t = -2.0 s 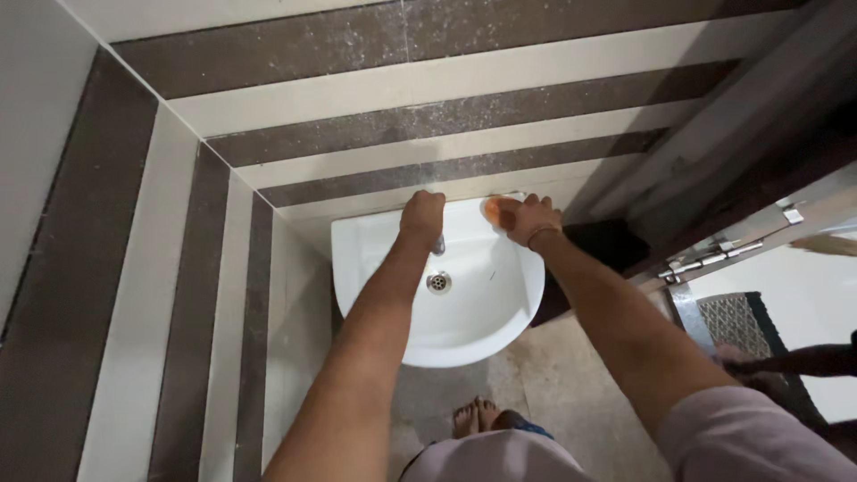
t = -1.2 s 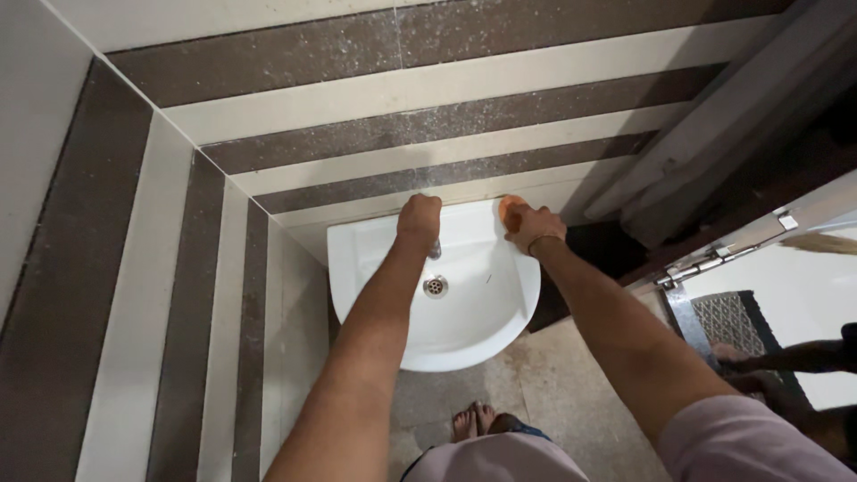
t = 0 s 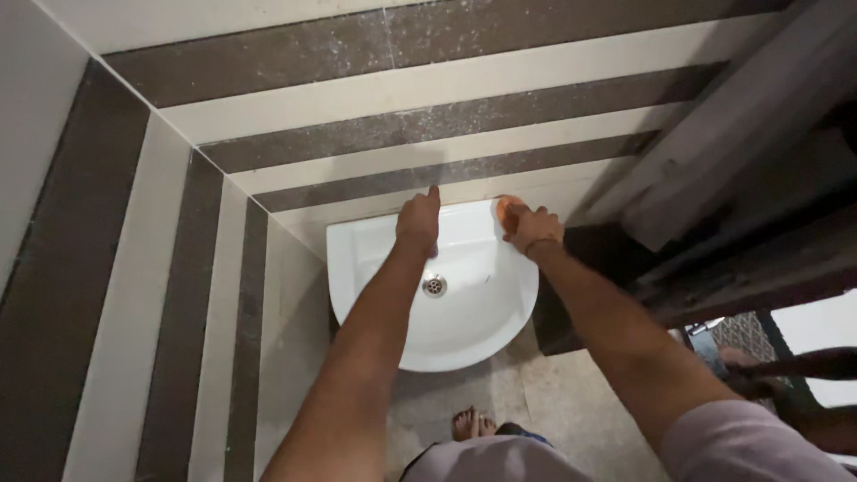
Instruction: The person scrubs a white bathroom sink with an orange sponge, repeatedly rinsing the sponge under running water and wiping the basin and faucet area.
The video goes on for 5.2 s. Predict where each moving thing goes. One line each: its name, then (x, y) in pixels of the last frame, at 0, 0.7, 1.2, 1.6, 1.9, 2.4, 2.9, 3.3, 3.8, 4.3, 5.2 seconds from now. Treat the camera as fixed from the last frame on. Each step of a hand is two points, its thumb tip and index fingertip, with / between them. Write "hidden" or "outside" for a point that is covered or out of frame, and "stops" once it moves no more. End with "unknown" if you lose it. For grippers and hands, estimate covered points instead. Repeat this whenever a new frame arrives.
orange scrubber: (510, 214) (511, 225) (516, 223) (518, 226) (516, 227) (517, 226) (517, 227) (518, 228) (517, 229) stops
left hand: (430, 252)/(428, 191) (428, 243)/(429, 204) (430, 255)/(428, 209) (431, 248)/(429, 207) (432, 253)/(429, 211) (431, 251)/(428, 209) (430, 248)/(428, 208) (423, 250)/(418, 222) (426, 248)/(423, 222) (428, 250)/(425, 221) (427, 241)/(431, 225)
right hand: (504, 240)/(513, 210) (504, 250)/(516, 220) (509, 250)/(518, 220) (509, 251)/(519, 221) (509, 252)/(520, 218) (508, 250)/(523, 215) (511, 253)/(520, 221) (511, 255)/(521, 226) (509, 254)/(519, 221) stops

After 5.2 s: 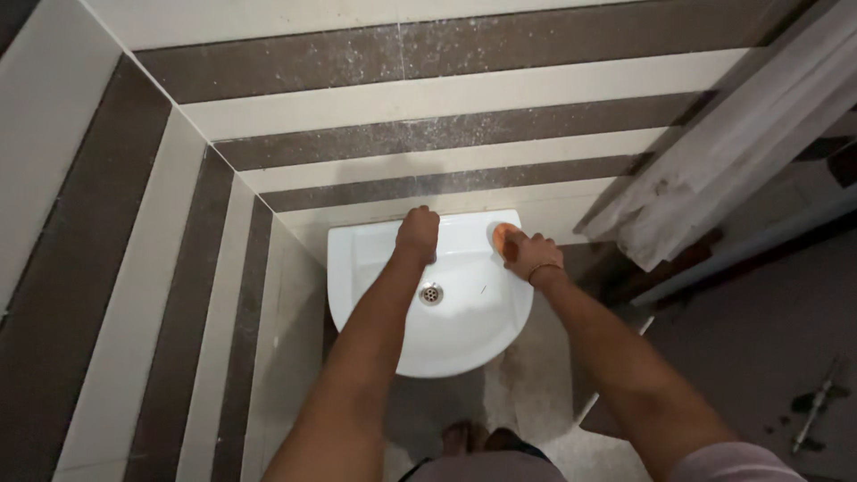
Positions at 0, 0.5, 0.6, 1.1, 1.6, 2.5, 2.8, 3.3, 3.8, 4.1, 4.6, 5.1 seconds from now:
orange scrubber: (508, 242) (508, 239) (504, 237) (459, 234) stops
left hand: (424, 247)/(429, 231) (423, 246)/(428, 233) (431, 244)/(428, 231) (424, 234)/(428, 226) (424, 233)/(429, 224) (420, 238)/(427, 225) (426, 238)/(429, 225) (428, 229)/(432, 222) (426, 248)/(428, 227) (421, 230)/(427, 211) (416, 234)/(424, 222) (419, 229)/(426, 219)
right hand: (506, 265)/(511, 233) (505, 261)/(509, 229) (501, 261)/(505, 220) (470, 249)/(455, 224) (472, 235)/(457, 220) (478, 249)/(462, 227) (479, 242)/(464, 224) (479, 245)/(458, 226) (475, 239)/(465, 219) (467, 247)/(464, 223) (463, 228)/(450, 218) (464, 236)/(450, 222)

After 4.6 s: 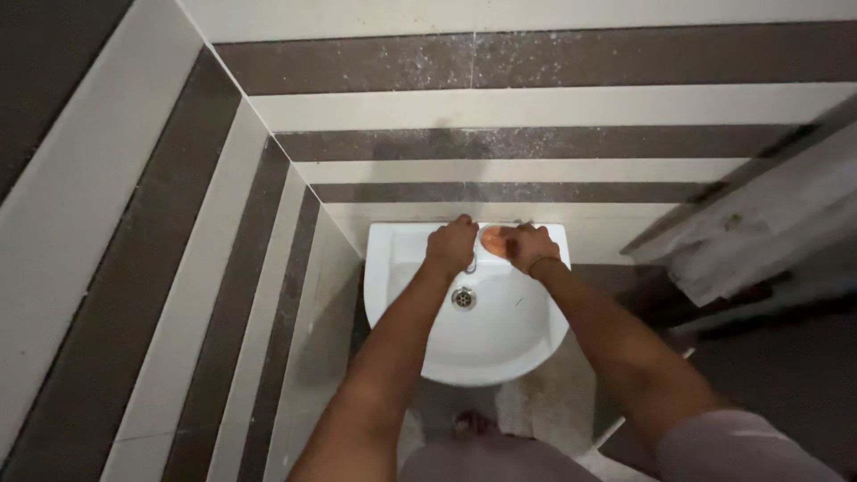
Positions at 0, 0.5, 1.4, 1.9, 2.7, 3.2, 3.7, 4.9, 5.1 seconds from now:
orange scrubber: (502, 242) (503, 244) (503, 246) (503, 246) (505, 247) (505, 250) (506, 250) (464, 326) (462, 324)
left hand: (464, 245)/(473, 234) (468, 241)/(476, 231) (469, 238)/(476, 236) (473, 235)/(478, 232) (466, 243)/(475, 235) (466, 243)/(475, 235) (468, 244)/(474, 241) (458, 342)/(460, 320) (450, 336)/(453, 318)
right hand: (512, 245)/(499, 233) (511, 253)/(498, 236) (514, 256)/(501, 236) (514, 262)/(502, 239) (515, 261)/(502, 238) (514, 265)/(503, 238) (513, 260)/(508, 242) (469, 337)/(468, 320) (462, 336)/(468, 320)

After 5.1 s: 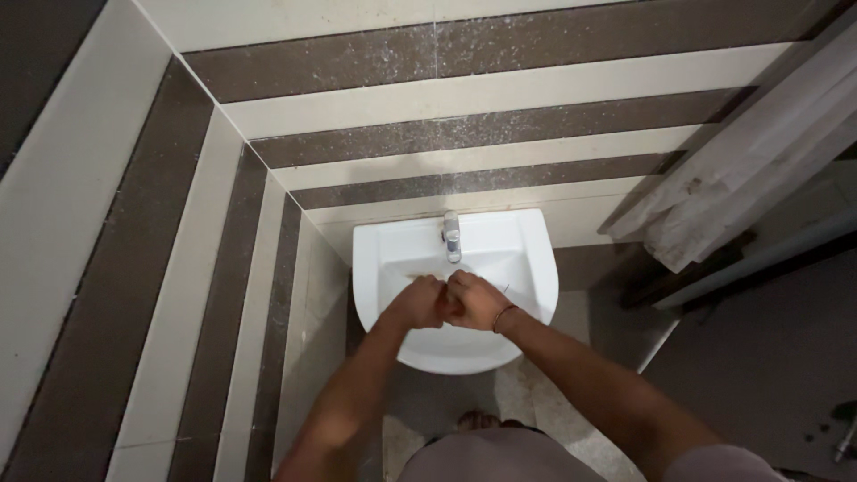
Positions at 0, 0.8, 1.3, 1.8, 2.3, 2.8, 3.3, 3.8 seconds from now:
orange scrubber: (449, 305) (405, 233) (414, 230) stops
left hand: (439, 319)/(440, 301) (398, 251)/(396, 222) (407, 251)/(424, 223) (411, 257)/(413, 224) (416, 251)/(415, 216) (413, 251)/(412, 217) (413, 251)/(408, 220) (417, 245)/(415, 218)
right hand: (450, 317)/(454, 300) (444, 231)/(457, 223) (446, 239)/(456, 212) (445, 241)/(453, 219) (446, 240)/(451, 211) (446, 238)/(451, 208) (447, 236)/(452, 210) (441, 232)/(450, 215)

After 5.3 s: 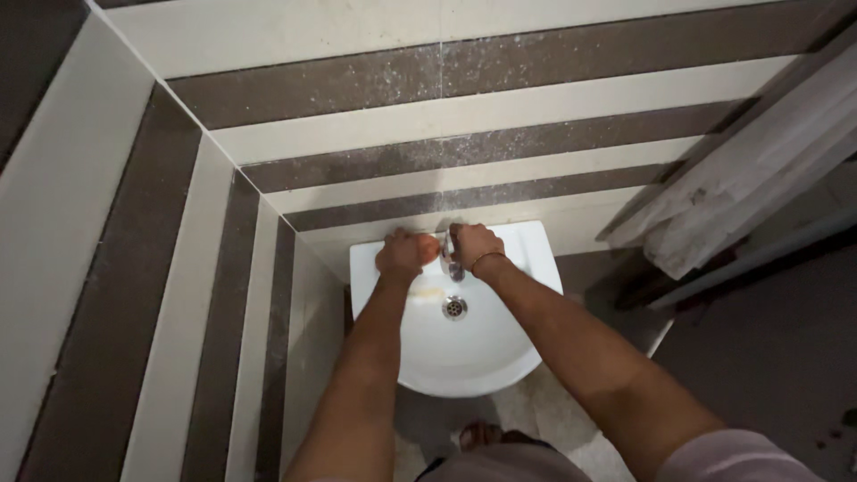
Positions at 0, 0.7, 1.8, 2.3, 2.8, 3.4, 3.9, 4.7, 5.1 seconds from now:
orange scrubber: (415, 250) (418, 248) (421, 248) (414, 246) (396, 248) (376, 250) (370, 253) (369, 255) (367, 262)
left hand: (420, 273)/(413, 242) (423, 270)/(420, 238) (425, 273)/(415, 238) (417, 271)/(419, 236) (398, 265)/(394, 240) (393, 246)/(386, 242) (380, 275)/(362, 241) (380, 280)/(359, 256) (380, 284)/(356, 260)

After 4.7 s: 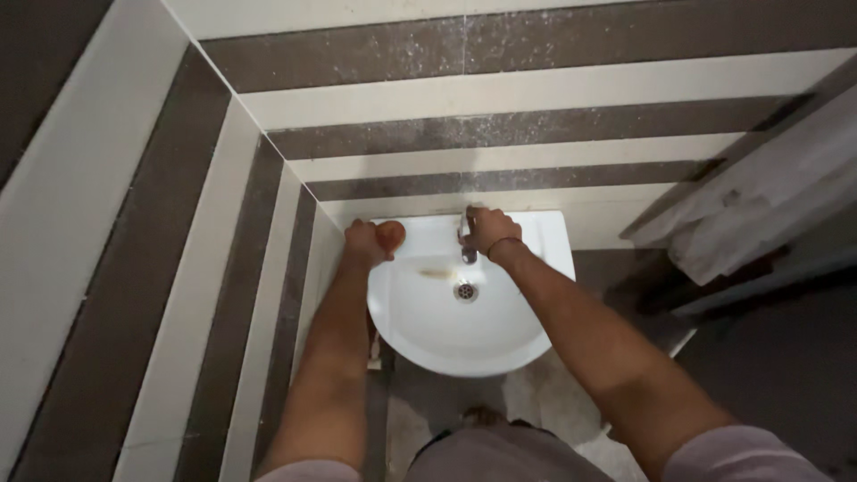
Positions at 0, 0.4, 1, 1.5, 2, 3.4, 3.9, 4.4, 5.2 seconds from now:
orange scrubber: (383, 237) (381, 243) (375, 255) (376, 279) (376, 295) (423, 236) stops
left hand: (392, 262)/(373, 237) (392, 266)/(370, 240) (391, 271)/(377, 247) (396, 292)/(371, 275) (396, 311)/(362, 296) (420, 250)/(419, 228) (429, 245)/(430, 230) (425, 252)/(423, 225) (428, 253)/(425, 226)

